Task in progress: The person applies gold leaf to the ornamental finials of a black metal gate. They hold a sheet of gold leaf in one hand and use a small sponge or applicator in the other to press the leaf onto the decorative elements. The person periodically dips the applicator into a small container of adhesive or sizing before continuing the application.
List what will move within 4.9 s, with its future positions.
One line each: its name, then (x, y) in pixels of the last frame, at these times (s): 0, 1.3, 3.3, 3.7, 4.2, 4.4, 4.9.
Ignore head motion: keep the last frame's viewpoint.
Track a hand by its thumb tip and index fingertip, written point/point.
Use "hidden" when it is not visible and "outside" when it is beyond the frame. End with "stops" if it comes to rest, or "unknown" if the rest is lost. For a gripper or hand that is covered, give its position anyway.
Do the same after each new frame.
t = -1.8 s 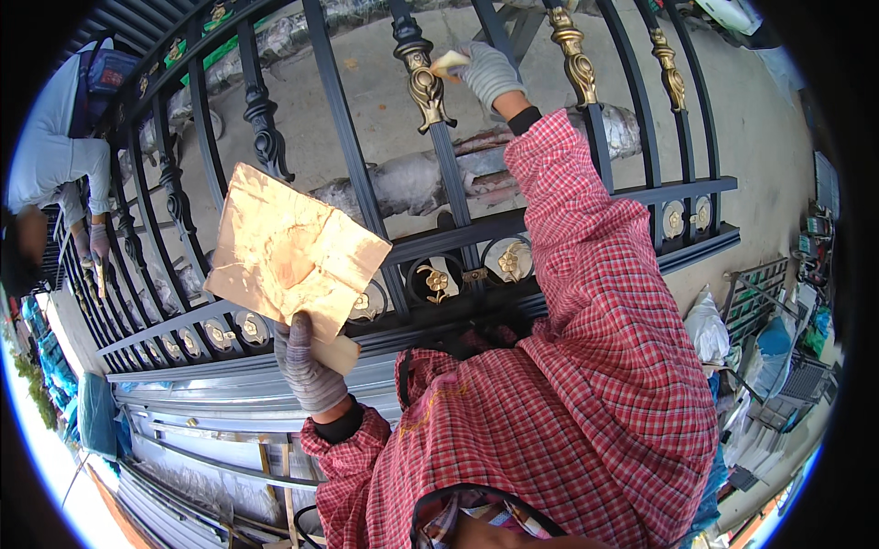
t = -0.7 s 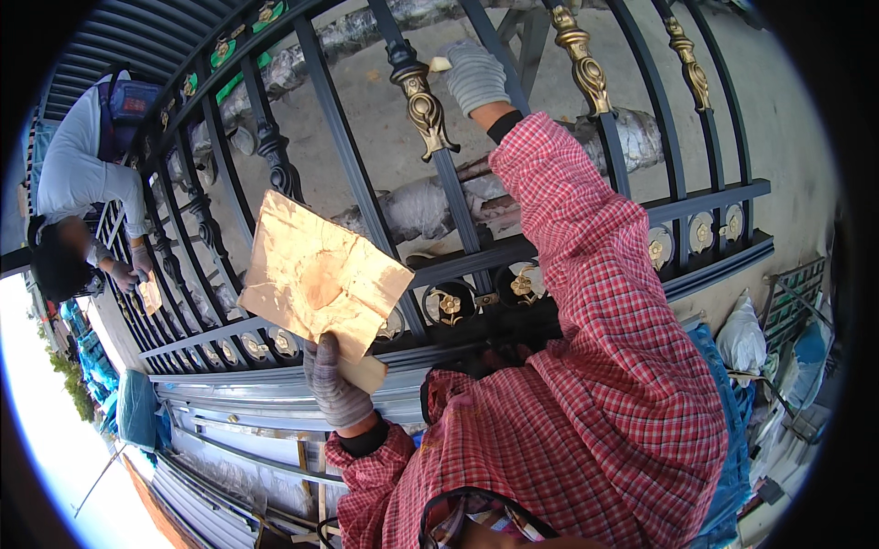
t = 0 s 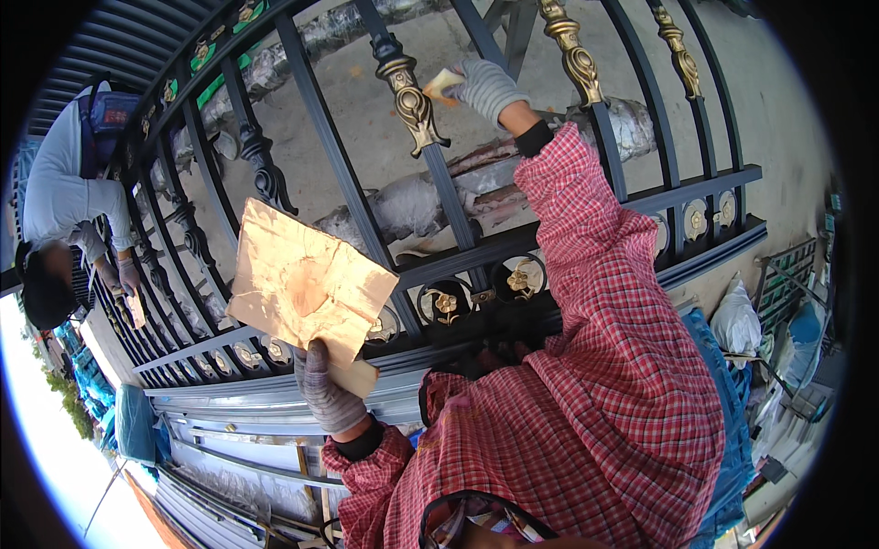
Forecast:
gold-coated square sheet: (309, 281) (295, 283) (312, 238) (329, 231) (322, 235) (325, 237) (328, 231)
small sponge applicator: (442, 85) (394, 48) (413, 63) (363, 204) (437, 38) (401, 43) (428, 38)
left hand: (311, 349)/(312, 322) (300, 348)/(303, 319) (304, 304)/(314, 275) (330, 291)/(335, 264) (320, 297)/(325, 275) stops
right hand: (439, 90)/(444, 70) (402, 50)/(397, 30) (405, 69)/(405, 38) (374, 217)/(355, 196) (433, 47)/(430, 27) (414, 42)/(411, 31) (429, 39)/(428, 28)

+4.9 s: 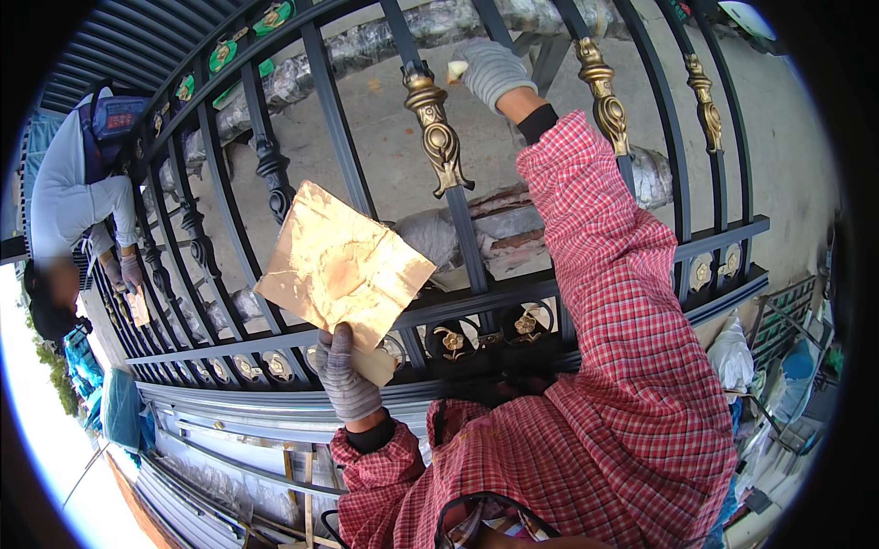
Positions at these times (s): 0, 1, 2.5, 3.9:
gold-coated square sheet: (345, 266) (340, 271) (349, 302) (305, 327)
small sponge applicator: (456, 70) (443, 66) (470, 149) (423, 90)
left hand: (340, 331)/(343, 309) (336, 337)/(338, 314) (344, 361)/(348, 344) (305, 384)/(312, 358)
right hand: (457, 71)/(457, 60) (438, 66)/(449, 53) (464, 145)/(473, 127) (434, 94)/(429, 78)

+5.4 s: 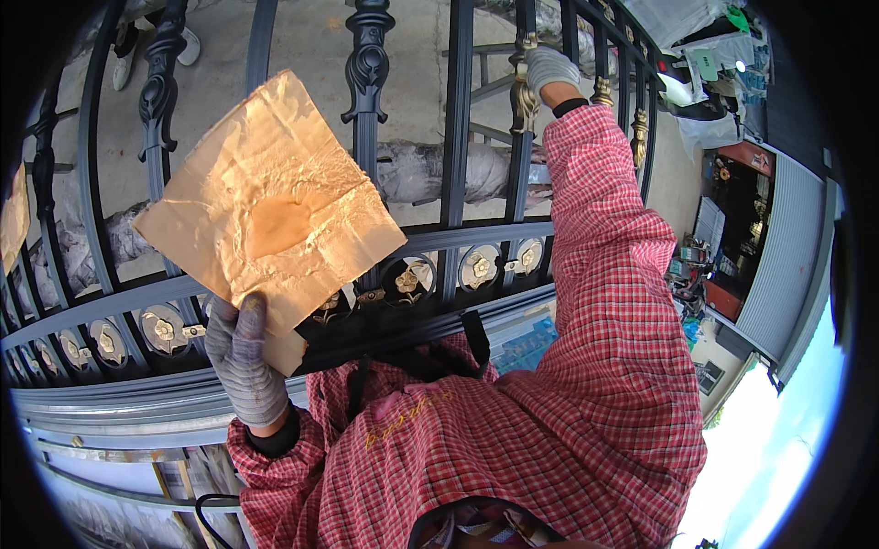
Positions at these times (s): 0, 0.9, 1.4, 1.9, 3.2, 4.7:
gold-coated square sheet: (271, 206) (288, 202) (285, 203) (301, 204) (325, 193) (319, 199)
small sponge applicator: (523, 58) (511, 113) (520, 96) (532, 107) (527, 27) (527, 32)
left hand: (253, 302)/(248, 272) (267, 296)/(259, 263) (265, 304)/(257, 267) (282, 300)/(274, 275) (317, 286)/(303, 254) (313, 292)/(294, 257)
right hand: (525, 68)/(527, 59) (518, 115)/(521, 105) (530, 104)/(533, 95) (527, 111)/(528, 99) (525, 33)/(529, 20) (531, 38)/(542, 29)

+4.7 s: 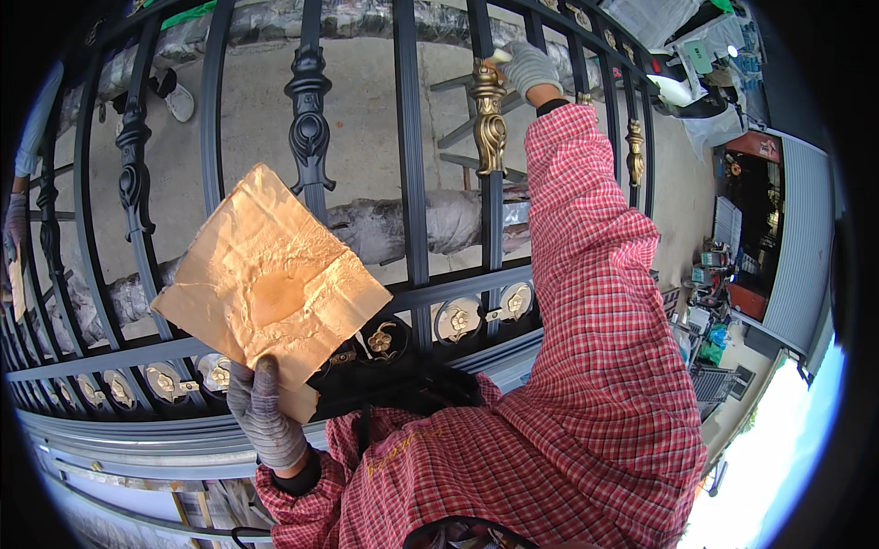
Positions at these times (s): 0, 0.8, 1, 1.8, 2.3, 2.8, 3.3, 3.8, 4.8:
gold-coated square sheet: (271, 279) (296, 278) (304, 281) (318, 271) (338, 272) (358, 272) (380, 252) (472, 241) (453, 246)
small sponge applicator: (497, 58) (484, 82) (489, 80) (479, 66) (480, 102) (453, 106) (613, 160) (578, 149) (441, 72)
left hand: (265, 367)/(257, 330) (285, 369)/(279, 339) (293, 370)/(283, 337) (307, 364)/(294, 331) (324, 366)/(310, 332) (339, 361)/(327, 329) (357, 340)/(342, 307) (482, 308)/(448, 285) (498, 322)/(438, 296)
right hand: (501, 63)/(512, 51) (494, 83)/(497, 75) (497, 87)/(504, 80) (485, 76)/(492, 66) (485, 114)/(491, 104) (471, 117)/(471, 107) (608, 160)/(617, 152) (578, 157)/(578, 149) (442, 76)/(444, 74)

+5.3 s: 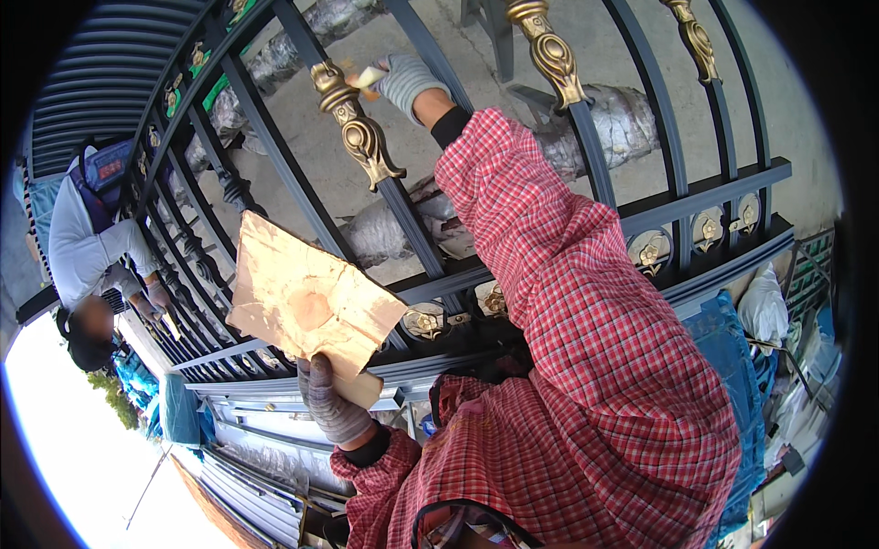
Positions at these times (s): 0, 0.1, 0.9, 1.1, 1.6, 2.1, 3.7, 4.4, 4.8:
gold-coated square sheet: (312, 299) (316, 291) (324, 304) (325, 307) (321, 326) (316, 313) (344, 271) (334, 309) (343, 306)
small sponge applicator: (367, 78) (371, 106) (382, 145) (346, 149) (401, 145) (387, 153) outside outside (556, 59)
left hand: (316, 363)/(314, 330) (316, 363)/(317, 332) (326, 378)/(322, 343) (329, 380)/(325, 348) (328, 391)/(326, 355) (322, 383)/(326, 351) (339, 349)/(346, 322) (338, 372)/(341, 349) (339, 372)/(342, 345)
right hand: (364, 91)/(371, 77) (370, 111)/(375, 95) (382, 149)/(389, 130) (367, 148)/(366, 133) (412, 145)/(409, 130) (388, 156)/(398, 140) outside outside (570, 63)/(565, 46)

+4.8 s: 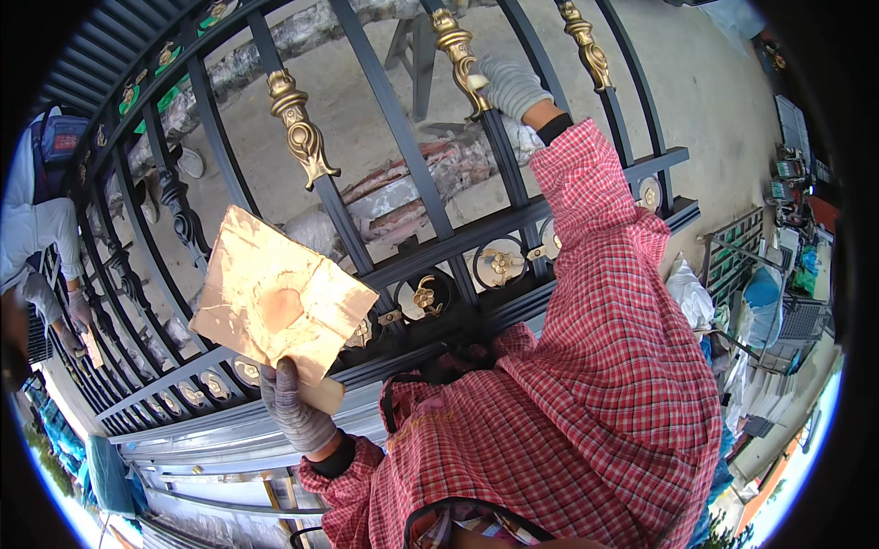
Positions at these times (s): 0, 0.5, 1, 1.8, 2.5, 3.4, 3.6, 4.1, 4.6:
gold-coated square sheet: (282, 298) (274, 318) (261, 374) (209, 375) (194, 335) stops
small sponge applicator: (475, 82) (429, 111) (283, 339) (256, 211) (239, 169) (236, 162) (252, 126) (245, 167) (245, 156)
left hand: (280, 369)/(279, 346) (277, 387)/(278, 358) (269, 416)/(268, 392) (222, 420)/(220, 399) (197, 387)/(202, 369) (188, 379)/(192, 358) (192, 381)/(196, 361) (188, 380)/(191, 359) (195, 379)/(199, 360)
right hand: (487, 84)/(483, 71) (432, 117)/(428, 91) (295, 351)/(271, 321) (254, 223)/(252, 196) (242, 180)/(246, 164) (240, 149)/(242, 143) (248, 131)/(248, 117) (246, 168)/(246, 151) (251, 168)/(251, 146)

